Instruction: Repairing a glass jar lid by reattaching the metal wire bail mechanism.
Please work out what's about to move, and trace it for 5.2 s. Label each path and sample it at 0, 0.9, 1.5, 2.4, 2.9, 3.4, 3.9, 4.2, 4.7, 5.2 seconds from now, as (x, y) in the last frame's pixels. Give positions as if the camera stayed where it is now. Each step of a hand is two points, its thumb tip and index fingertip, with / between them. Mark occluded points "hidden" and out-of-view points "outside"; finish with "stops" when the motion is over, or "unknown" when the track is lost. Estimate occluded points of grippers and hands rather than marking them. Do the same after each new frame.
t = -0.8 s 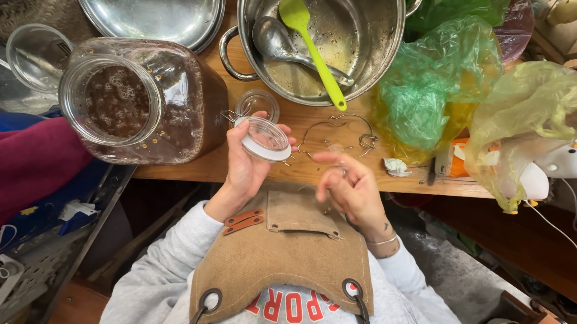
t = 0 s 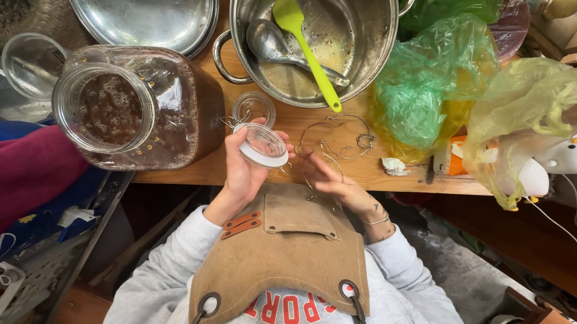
glass jar lid with white gasket and wire clasp: (262, 145) (263, 148) (265, 157) (265, 161) (265, 161) (266, 162) (290, 156) (292, 159) (287, 166) (286, 174)
silver wire bail ring: (324, 175) (347, 172) (349, 177) (353, 180) (353, 179) (349, 179) (311, 155) (307, 159) (298, 161) (296, 171)
left hand: (242, 129)/(262, 121) (244, 142)/(262, 117) (249, 169)/(259, 121) (245, 182)/(256, 127) (245, 183)/(258, 127) (250, 183)/(261, 127) (302, 173)/(300, 118) (309, 181)/(303, 112) (295, 185)/(300, 125) (293, 191)/(317, 151)
right hand: (316, 186)/(304, 152) (307, 189)/(347, 147) (302, 204)/(355, 159) (306, 199)/(360, 163) (305, 200)/(361, 161) (301, 213)/(354, 150) (281, 198)/(312, 117) (281, 208)/(300, 121) (322, 193)/(306, 119) (308, 181)/(297, 130)

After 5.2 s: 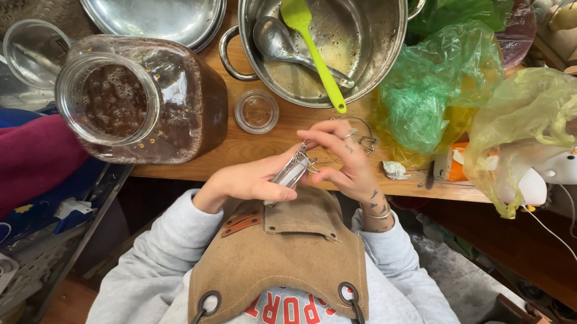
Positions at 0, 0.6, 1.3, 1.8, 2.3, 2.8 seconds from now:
glass jar lid with white gasket and wire clasp: (289, 175) (287, 180) (283, 177) (292, 186) (281, 170) (279, 179)
silver wire bail ring: (299, 173) (298, 176) (296, 178) (302, 186) (290, 172) (288, 179)
left hand: (295, 192)/(320, 153) (294, 198)/(303, 185) (289, 212)/(304, 157) (291, 214)/(309, 162) (282, 198)/(305, 156) (275, 204)/(301, 172)
right hand: (312, 183)/(302, 131) (319, 169)/(312, 149) (301, 193)/(310, 145) (294, 161)/(301, 151) (296, 168)/(299, 160) (297, 165)/(300, 167)

